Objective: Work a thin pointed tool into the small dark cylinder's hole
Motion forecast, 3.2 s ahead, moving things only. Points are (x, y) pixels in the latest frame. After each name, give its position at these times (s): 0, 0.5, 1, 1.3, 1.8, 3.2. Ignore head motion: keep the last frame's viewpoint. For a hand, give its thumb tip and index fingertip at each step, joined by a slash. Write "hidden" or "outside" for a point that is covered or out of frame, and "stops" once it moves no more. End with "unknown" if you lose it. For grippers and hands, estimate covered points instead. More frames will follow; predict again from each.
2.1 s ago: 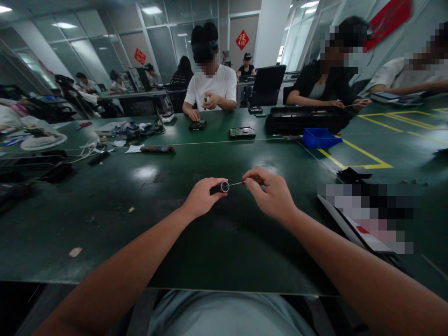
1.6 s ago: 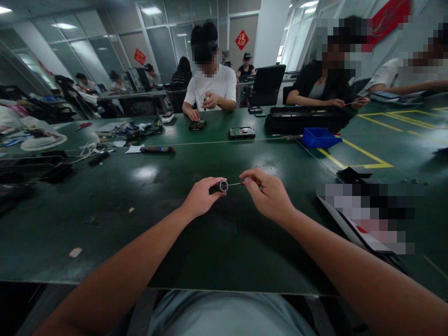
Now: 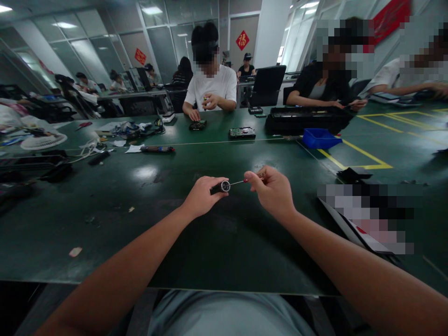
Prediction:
thin pointed tool with red handle: (244, 181) (242, 181) (243, 183) (243, 177) (247, 176) (248, 173)
right hand: (245, 172)/(253, 184) (248, 175)/(244, 180) (250, 174)/(244, 174) (255, 166)/(248, 172) (260, 163)/(255, 170) (257, 165)/(254, 169)

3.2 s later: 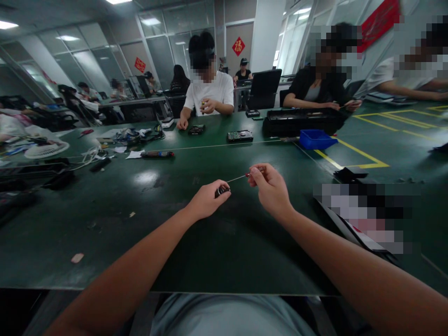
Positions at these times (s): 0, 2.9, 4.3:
small dark cylinder with silver rim: hidden (75, 191) (217, 187)
left hand: (229, 193)/(229, 190) (75, 186)/(74, 180) (220, 192)/(224, 180)

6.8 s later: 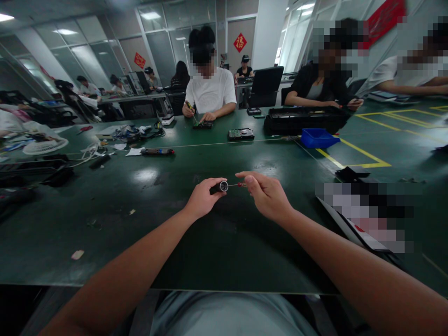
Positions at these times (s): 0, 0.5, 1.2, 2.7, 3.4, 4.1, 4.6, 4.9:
right hand: (246, 177)/(235, 177) (244, 181)/(238, 176) (244, 179)/(238, 178) (241, 182)/(238, 176) (249, 172)/(245, 178) (252, 166)/(250, 172) (250, 169)/(248, 175) (243, 177)/(247, 183)

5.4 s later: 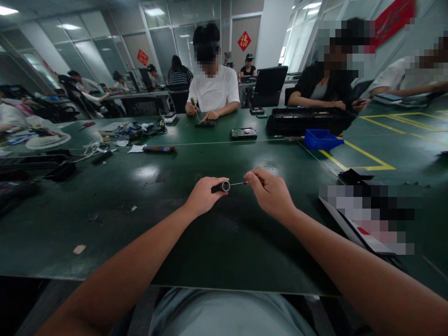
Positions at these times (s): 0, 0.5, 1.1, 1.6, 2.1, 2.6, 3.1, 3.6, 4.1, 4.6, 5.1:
thin pointed tool with red handle: (244, 183) (244, 182) (244, 183) (245, 177) (243, 182) (243, 182) (243, 183) (242, 184) (243, 176) (248, 175) (262, 162)
left hand: (226, 192)/(230, 180) (226, 192)/(229, 179) (226, 189)/(230, 178) (227, 190)/(229, 177) (227, 192)/(230, 179) (227, 192)/(230, 180) (227, 192)/(229, 179) (226, 191)/(229, 179) (224, 187)/(228, 174) (221, 186)/(223, 177) (240, 186)/(235, 187)
right hand: (248, 174)/(244, 182) (249, 175)/(246, 173) (253, 165)/(251, 175) (254, 168)/(250, 173) (244, 177)/(252, 185) (247, 181)/(243, 179) (248, 178)/(242, 174) (245, 179)/(243, 181) (256, 166)/(250, 172) (258, 165)/(254, 171) (277, 158)/(270, 159)

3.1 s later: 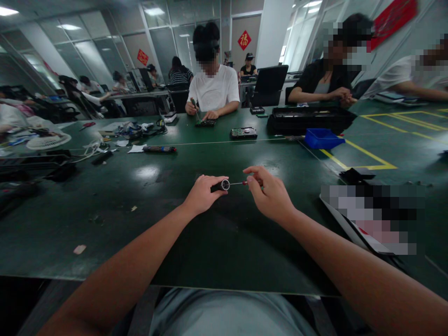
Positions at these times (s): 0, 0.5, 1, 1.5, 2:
thin pointed tool with red handle: (243, 183) (243, 184) (244, 176) (248, 175) (262, 161)
left hand: (227, 191)/(229, 179) (226, 191)/(229, 179) (225, 186)/(229, 174) (221, 186)/(223, 177) (240, 186)/(235, 187)
right hand: (249, 178)/(242, 174) (245, 179)/(243, 181) (256, 166)/(250, 172) (259, 165)/(254, 171) (277, 158)/(271, 159)

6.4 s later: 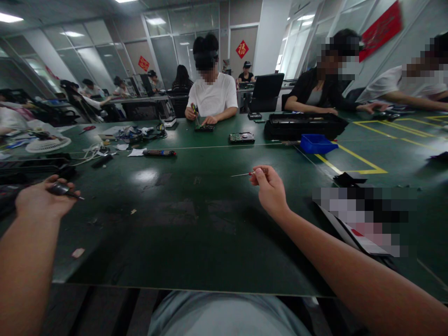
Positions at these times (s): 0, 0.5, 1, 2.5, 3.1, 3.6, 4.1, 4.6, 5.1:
thin pointed tool with red handle: (248, 174) (248, 174) (247, 174) (241, 181) (239, 184) (239, 185) (240, 186) (244, 181) (248, 177)
small dark cylinder with silver rim: (60, 189) (173, 173) (224, 192) (219, 189) (218, 188) (218, 188) (220, 190) (221, 192) (219, 187)
left hand: (47, 183)/(54, 180) (174, 167)/(176, 159) (224, 203)/(232, 186) (223, 194)/(226, 182) (222, 193)/(226, 181) (223, 194)/(226, 181) (223, 195)/(227, 183) (225, 196)/(231, 185) (223, 192)/(226, 182)
right hand: (257, 169)/(253, 170) (258, 169)/(253, 170) (256, 169)/(251, 171) (248, 174)/(244, 177) (245, 182)/(239, 183) (245, 180)/(237, 182) (244, 179)/(240, 181) (253, 169)/(248, 176) (261, 167)/(255, 172)

